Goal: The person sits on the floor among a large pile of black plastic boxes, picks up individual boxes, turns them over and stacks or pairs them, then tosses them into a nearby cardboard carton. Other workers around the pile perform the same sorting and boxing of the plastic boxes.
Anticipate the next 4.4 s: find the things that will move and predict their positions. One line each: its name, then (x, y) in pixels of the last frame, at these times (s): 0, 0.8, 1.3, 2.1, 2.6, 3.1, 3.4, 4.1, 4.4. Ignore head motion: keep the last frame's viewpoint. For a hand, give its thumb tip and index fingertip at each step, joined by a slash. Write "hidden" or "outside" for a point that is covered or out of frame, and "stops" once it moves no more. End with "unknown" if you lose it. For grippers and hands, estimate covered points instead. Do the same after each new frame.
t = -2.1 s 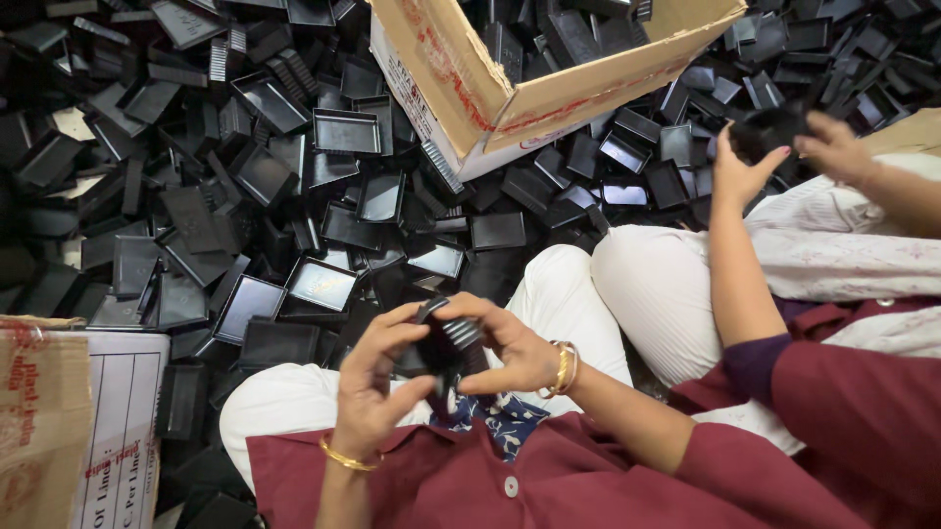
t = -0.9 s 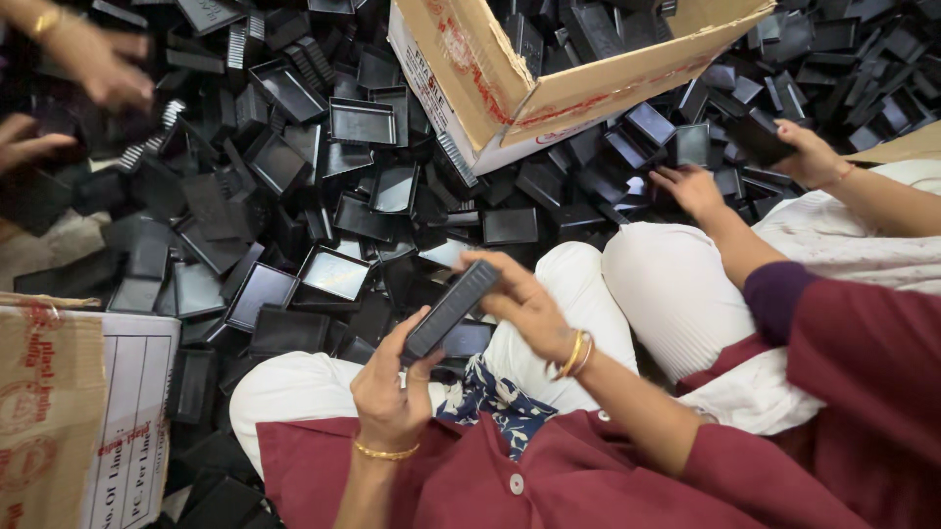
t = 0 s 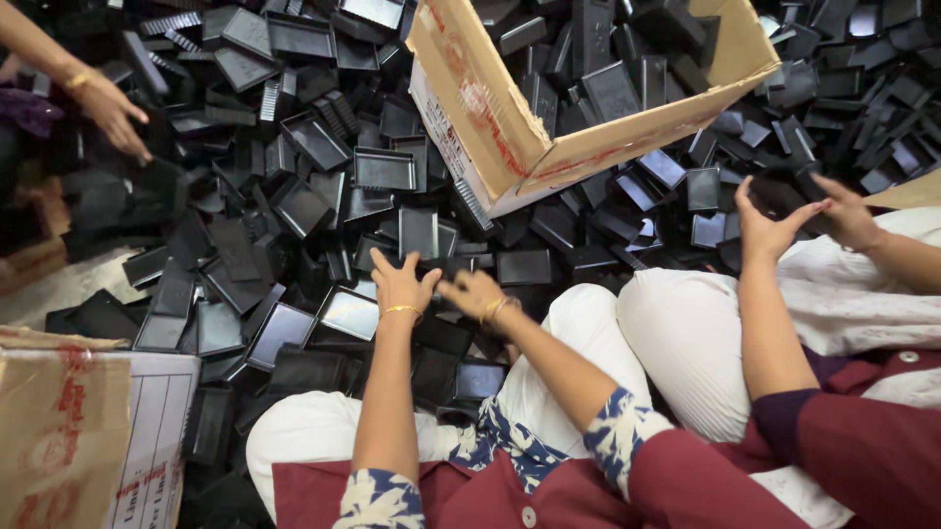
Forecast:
black plastic box with ribbed side: (426, 273) (465, 324) (468, 371) (464, 353) hidden hidden hidden hidden hidden
black plastic box with ribbed side: hidden hidden hidden hidden (436, 287) (445, 314) (449, 321) (480, 364) (468, 350)
left hand: (438, 271)/(415, 246) (433, 355)/(460, 331) (469, 421)/(461, 378) (435, 381)/(419, 351) (439, 324)/(430, 308) (435, 334)/(437, 322) (440, 350)/(441, 324) (494, 417)/(465, 360) (459, 380)/(444, 351)
right hand: (435, 289)/(454, 288) (484, 359)/(482, 301) (493, 403)/(467, 303) (495, 341)/(477, 321) (462, 323)/(471, 289) (499, 299)/(514, 268) (501, 347)/(505, 301) (498, 346)/(508, 280) (492, 349)/(478, 312)

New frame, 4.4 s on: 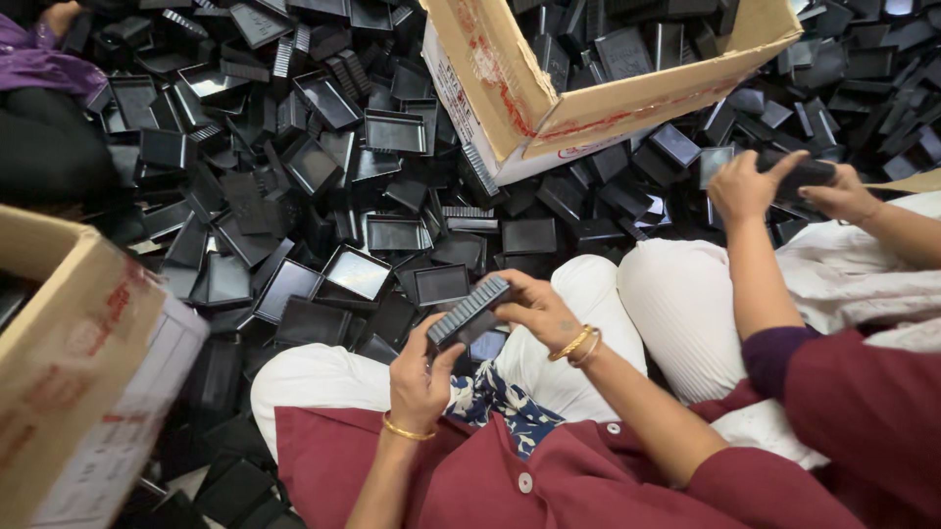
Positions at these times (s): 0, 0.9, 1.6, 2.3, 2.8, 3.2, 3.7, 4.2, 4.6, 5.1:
black plastic box with ribbed side: hidden (440, 285) (439, 292) (445, 297) (527, 269) (454, 329) (450, 328) (458, 374) (456, 361) hidden
left hand: (459, 342)/(445, 313) (391, 304)/(385, 290) (456, 301)/(387, 252) (464, 325)/(424, 277) (339, 295)/(329, 289) (433, 326)/(435, 300) (450, 348)/(407, 299) (489, 424)/(421, 323) (439, 401)/(415, 376) outside
right hand: (493, 314)/(481, 277) (462, 305)/(457, 275) (468, 322)/(451, 268) (470, 321)/(457, 262) (530, 271)/(534, 231) (484, 329)/(461, 289) (469, 342)/(449, 281) (467, 395)/(441, 330) (485, 353)/(470, 311) (383, 293)/(356, 265)

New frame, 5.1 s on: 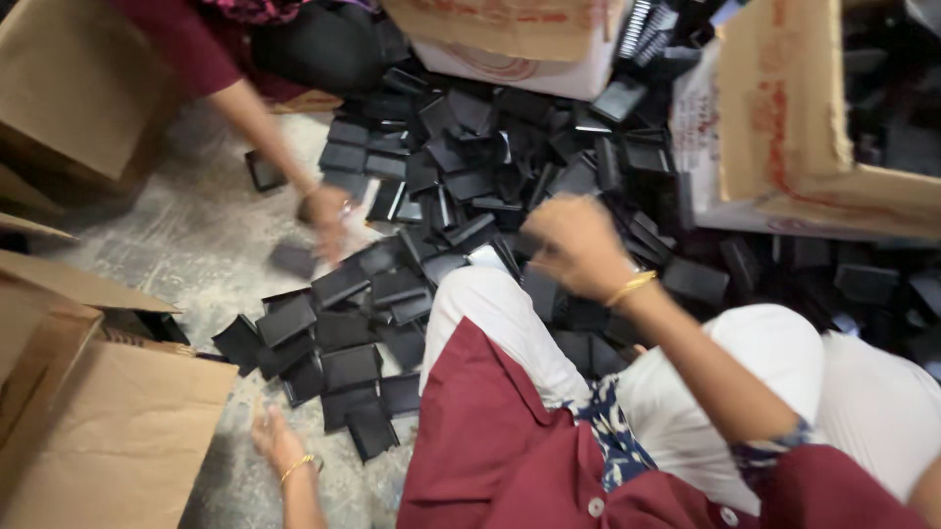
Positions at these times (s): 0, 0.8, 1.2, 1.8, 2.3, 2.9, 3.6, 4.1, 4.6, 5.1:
black plastic box with ribbed side: hidden hidden hidden hidden hidden hidden (668, 317) (734, 370) (730, 372) (710, 339)
left hand: (269, 396)/(252, 393) (568, 201)/(550, 154) (206, 299)/(140, 327) (423, 231)/(380, 236) (390, 247)/(386, 235) (472, 269)/(440, 247) (645, 308)/(653, 285) (579, 299)/(568, 251) (556, 267)/(557, 264) (611, 268)/(612, 250)
right hand: (544, 268)/(538, 233) (651, 192)/(619, 164) (655, 305)/(650, 269) (658, 339)/(648, 303) (663, 352)/(666, 319) (651, 361)/(648, 328) (692, 335)/(695, 289) (802, 356)/(757, 316) (780, 359)/(755, 326) (746, 336)/(738, 303)

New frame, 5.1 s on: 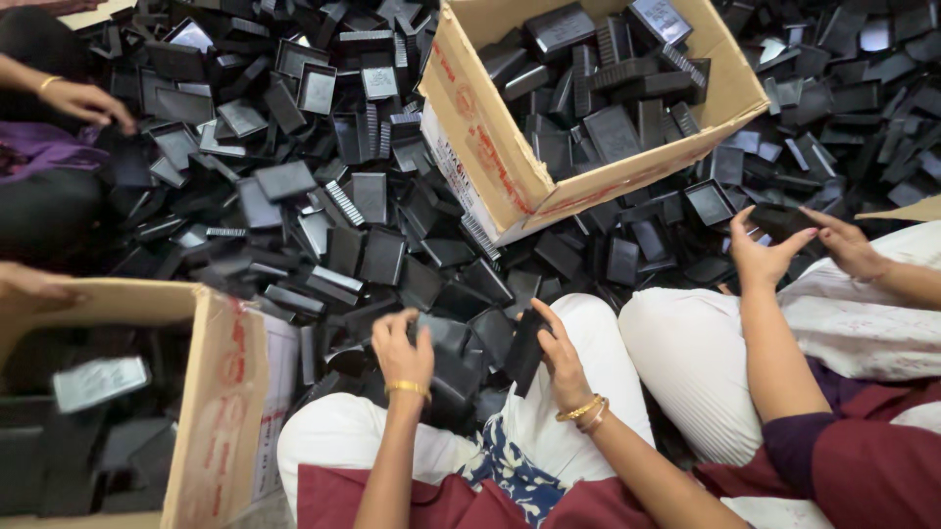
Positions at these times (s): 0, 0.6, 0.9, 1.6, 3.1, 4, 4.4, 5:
black plastic box with ribbed side: (526, 350) (570, 359) (552, 353) (465, 392) (459, 365) (465, 361) (443, 380) (449, 395)
black plastic box half: (435, 335) (445, 276) (450, 252) (422, 407) (451, 376) (458, 368) (435, 384) (441, 399)
left hand: (426, 328)/(418, 313) (468, 251)/(459, 237) (466, 248)/(449, 248) (397, 392)/(388, 369) (457, 402)/(435, 368) (439, 386)/(421, 358) (461, 410)/(425, 358) (448, 427)/(424, 379)
right hand: (547, 335)/(535, 305) (585, 343)/(576, 315) (563, 341)/(556, 309) (467, 354)/(450, 348) (484, 349)/(469, 330) (502, 343)/(492, 330) (459, 417)/(444, 354) (471, 437)/(461, 367)

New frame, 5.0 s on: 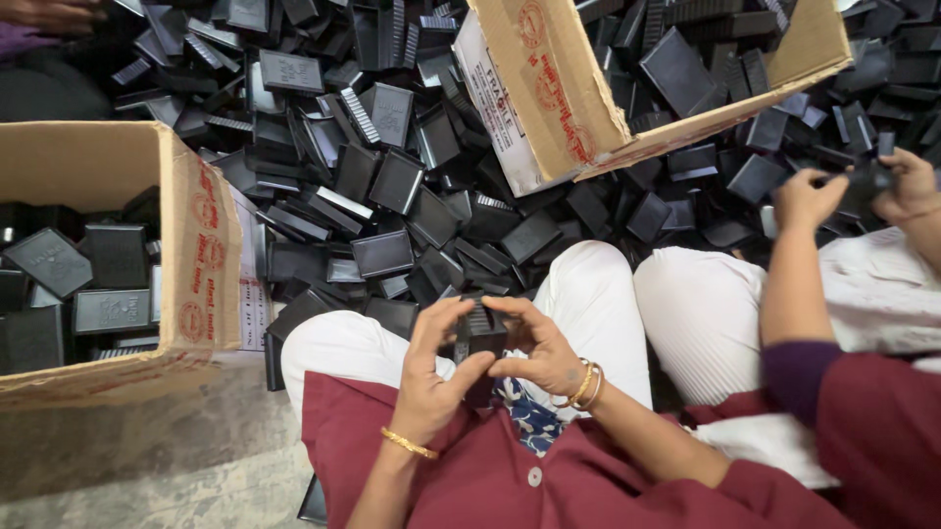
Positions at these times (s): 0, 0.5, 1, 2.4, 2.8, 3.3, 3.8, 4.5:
black plastic box with ribbed side: (479, 332) (505, 335) (481, 336) (532, 230) (525, 290) (480, 291) (501, 295) (493, 330)
black plastic box half: (470, 335) (428, 348) (472, 343) hidden hidden hidden hidden hidden
left hand: (480, 363)/(458, 314) (439, 347)/(401, 294) (498, 373)/(473, 319) (436, 237)/(429, 225) (400, 207)/(380, 193) (493, 318)/(465, 270) (492, 331)/(480, 295) (503, 335)/(488, 299)
right hand: (496, 374)/(490, 305) (512, 358)/(504, 291) (503, 380)/(494, 309) (559, 222)/(539, 206) (536, 254)/(515, 246) (493, 274)/(481, 241) (538, 246)/(503, 275) (485, 302)/(497, 289)

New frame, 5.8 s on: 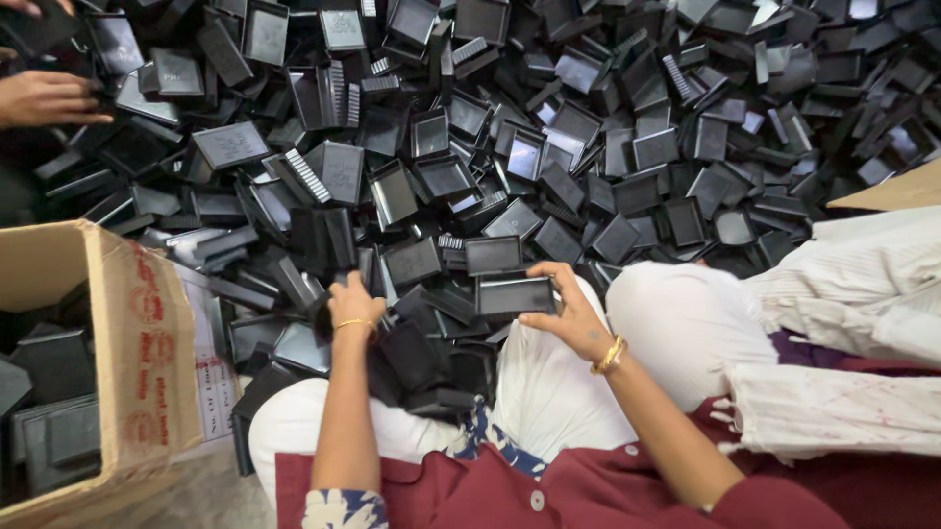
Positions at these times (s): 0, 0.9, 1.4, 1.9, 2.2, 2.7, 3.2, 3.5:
black plastic box with ribbed side: (515, 295) (449, 362) (456, 374) (461, 394) (475, 404) (475, 404) hidden hidden
black plastic box half with ribbed side: (493, 256) (493, 256) (493, 256) (493, 256) (485, 256) (474, 310) (457, 369) (474, 370)
black plastic box half: (413, 262) (413, 262) (413, 262) (413, 262) (413, 262) (437, 335) (441, 380) (461, 378)
left hand: (373, 295)/(355, 270) (463, 395)/(437, 350) (466, 422)/(444, 364) (435, 430)/(435, 396) (437, 316)/(450, 295) (410, 332)/(407, 300) (407, 363)/(411, 348) (473, 415)/(449, 361)
right hand: (522, 322)/(529, 275) (474, 396)/(447, 321) (472, 407)/(461, 312) (498, 363)/(480, 322) (505, 282)/(493, 241) (481, 363)/(465, 305) (474, 404)/(460, 348) (480, 411)/(471, 321)

